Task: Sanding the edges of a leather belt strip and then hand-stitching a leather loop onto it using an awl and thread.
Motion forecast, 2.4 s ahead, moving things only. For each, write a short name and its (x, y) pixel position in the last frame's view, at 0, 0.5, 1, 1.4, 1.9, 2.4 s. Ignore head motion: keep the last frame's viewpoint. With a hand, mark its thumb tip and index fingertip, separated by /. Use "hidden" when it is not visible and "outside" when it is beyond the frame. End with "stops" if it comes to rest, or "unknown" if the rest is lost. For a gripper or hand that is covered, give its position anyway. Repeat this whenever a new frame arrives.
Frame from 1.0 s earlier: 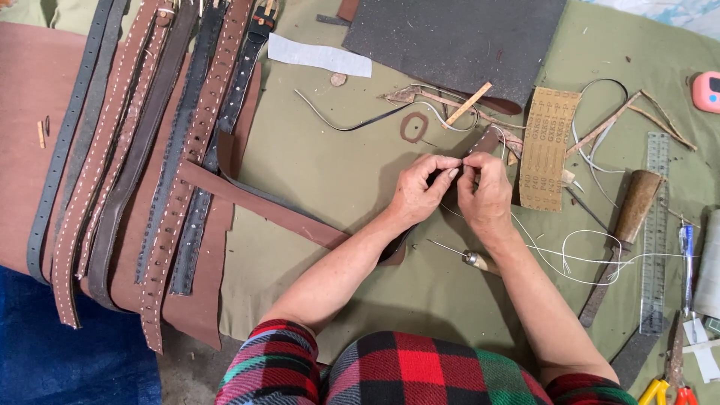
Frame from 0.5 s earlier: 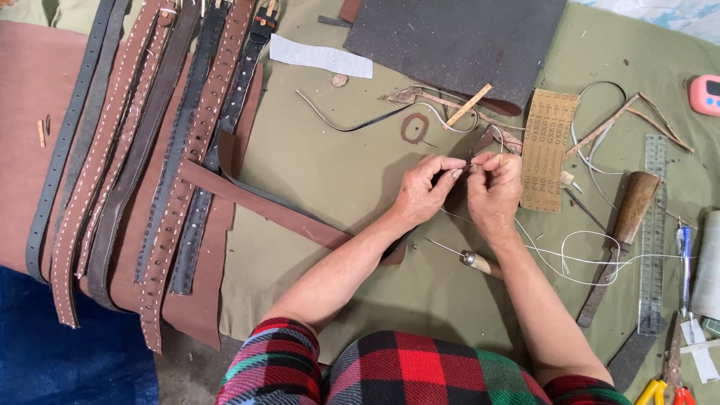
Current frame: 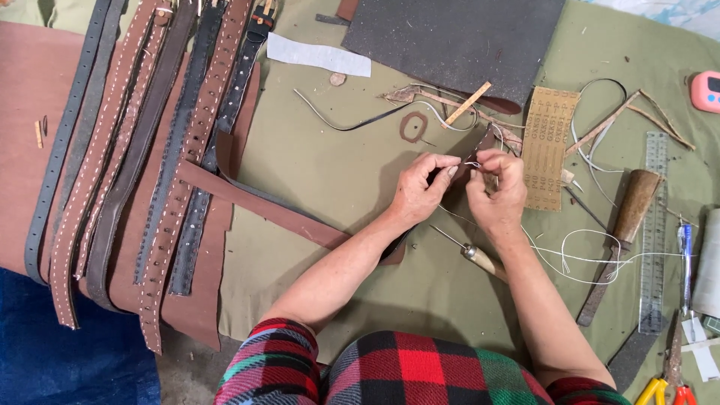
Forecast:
right hand: (476, 171)/(488, 168) (487, 158)/(501, 158) (482, 166)/(496, 162) (495, 162)/(511, 159) (498, 165)/(515, 153) (484, 172)/(494, 167)

